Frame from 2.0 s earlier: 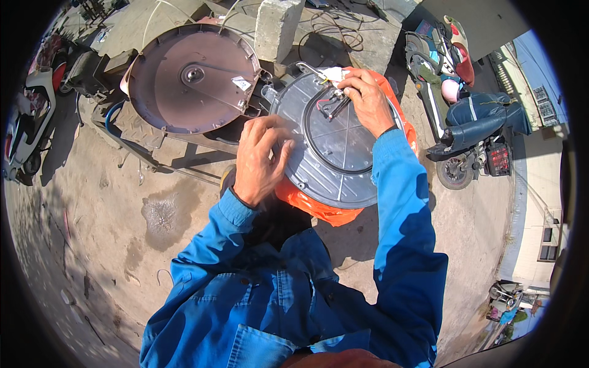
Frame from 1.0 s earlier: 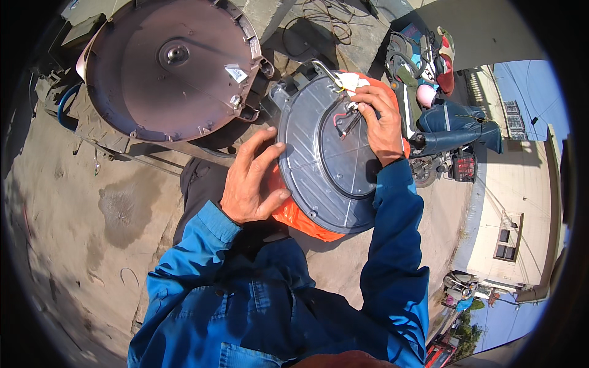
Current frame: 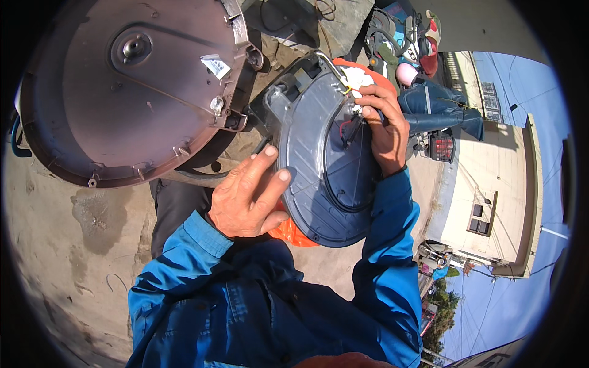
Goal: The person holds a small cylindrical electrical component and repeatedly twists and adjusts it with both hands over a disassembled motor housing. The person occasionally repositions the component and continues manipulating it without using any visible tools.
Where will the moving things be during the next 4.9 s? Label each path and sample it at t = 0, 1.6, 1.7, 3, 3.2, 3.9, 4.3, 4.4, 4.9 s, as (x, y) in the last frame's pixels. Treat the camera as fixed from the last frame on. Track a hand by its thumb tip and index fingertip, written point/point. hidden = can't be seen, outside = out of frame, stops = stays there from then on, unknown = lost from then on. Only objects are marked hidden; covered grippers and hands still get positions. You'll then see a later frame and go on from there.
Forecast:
left hand: (289, 213)/(286, 170) (269, 187)/(273, 156) (269, 188)/(273, 156) (268, 186)/(271, 155) (273, 195)/(267, 151) (265, 188)/(269, 153) stops
right hand: (363, 108)/(359, 100) (356, 103)/(351, 96) (356, 103)/(350, 96) (353, 100)/(347, 93) (353, 100)/(348, 93) stops

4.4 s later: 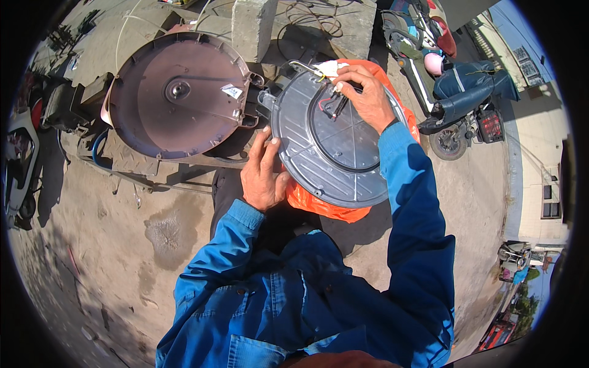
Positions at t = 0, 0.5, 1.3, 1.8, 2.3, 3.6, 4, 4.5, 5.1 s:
left hand: (284, 167)/(275, 137) (287, 169)/(277, 138) (303, 178)/(296, 145) (317, 176)/(298, 151) (314, 172)/(300, 151) (317, 177)/(302, 153) (318, 181)/(302, 155) (312, 185)/(301, 151) (238, 140)/(232, 117)
right hand: (338, 86)/(338, 83) (339, 86)/(337, 83) (352, 85)/(350, 85) (354, 87)/(354, 85) (353, 95)/(355, 87) (354, 98)/(352, 87) (353, 97)/(352, 87) (353, 99)/(351, 84) (368, 106)/(364, 78)

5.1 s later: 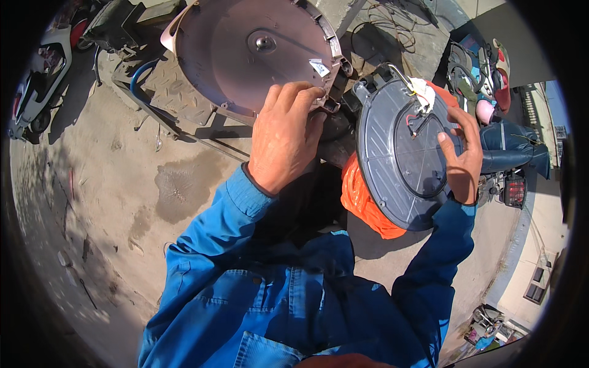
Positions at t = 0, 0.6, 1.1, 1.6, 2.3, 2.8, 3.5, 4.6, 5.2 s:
small round silver and white thermostat switch: hidden hidden hidden hidden (341, 90) (415, 165) (416, 172) stops
left hand: (314, 120)/(321, 93) (307, 89)/(316, 79) (308, 87)/(314, 78) (310, 90)/(318, 84) (340, 98)/(341, 82) (409, 172)/(416, 161) (411, 182)/(421, 165) (407, 175)/(410, 167) (409, 178)/(410, 168)
right hand: (443, 137)/(449, 111) (424, 187)/(438, 165) (417, 186)/(430, 165) (417, 185)/(429, 167) (420, 185)/(433, 167) (419, 181)/(431, 167) (425, 180)/(425, 171) stops

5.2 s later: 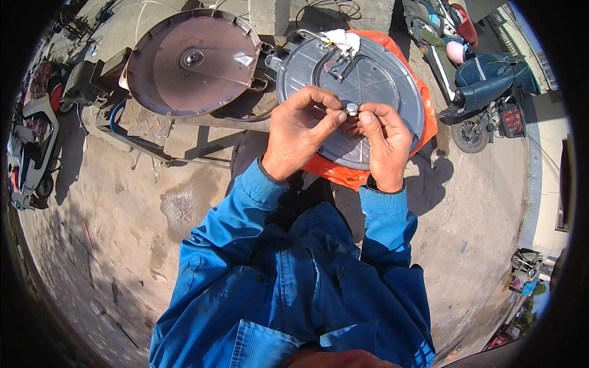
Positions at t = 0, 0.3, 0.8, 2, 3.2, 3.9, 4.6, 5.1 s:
left hand: (340, 116)/(336, 106) (340, 113)/(335, 104) (341, 110)/(338, 101) (347, 126)/(348, 104) (344, 123)/(346, 105) stops
right hand: (363, 114)/(359, 107) (363, 113)/(357, 108) (361, 112)/(356, 108) (358, 116)/(357, 108) (356, 117)/(357, 108) (357, 117)/(357, 106) (345, 123)/(353, 105) (346, 125)/(353, 108)

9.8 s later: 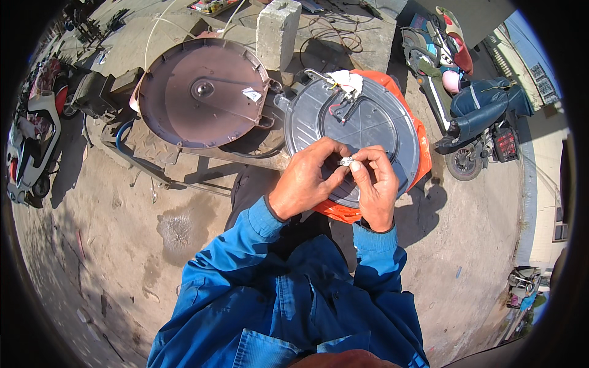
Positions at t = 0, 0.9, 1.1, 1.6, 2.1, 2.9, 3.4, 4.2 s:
left hand: (344, 170)/(343, 154) (344, 168)/(346, 152) (343, 169)/(346, 152) (328, 158)/(339, 142) (321, 123)/(335, 110) (331, 144)/(336, 135) (333, 153)/(336, 149) (337, 173)/(341, 156)

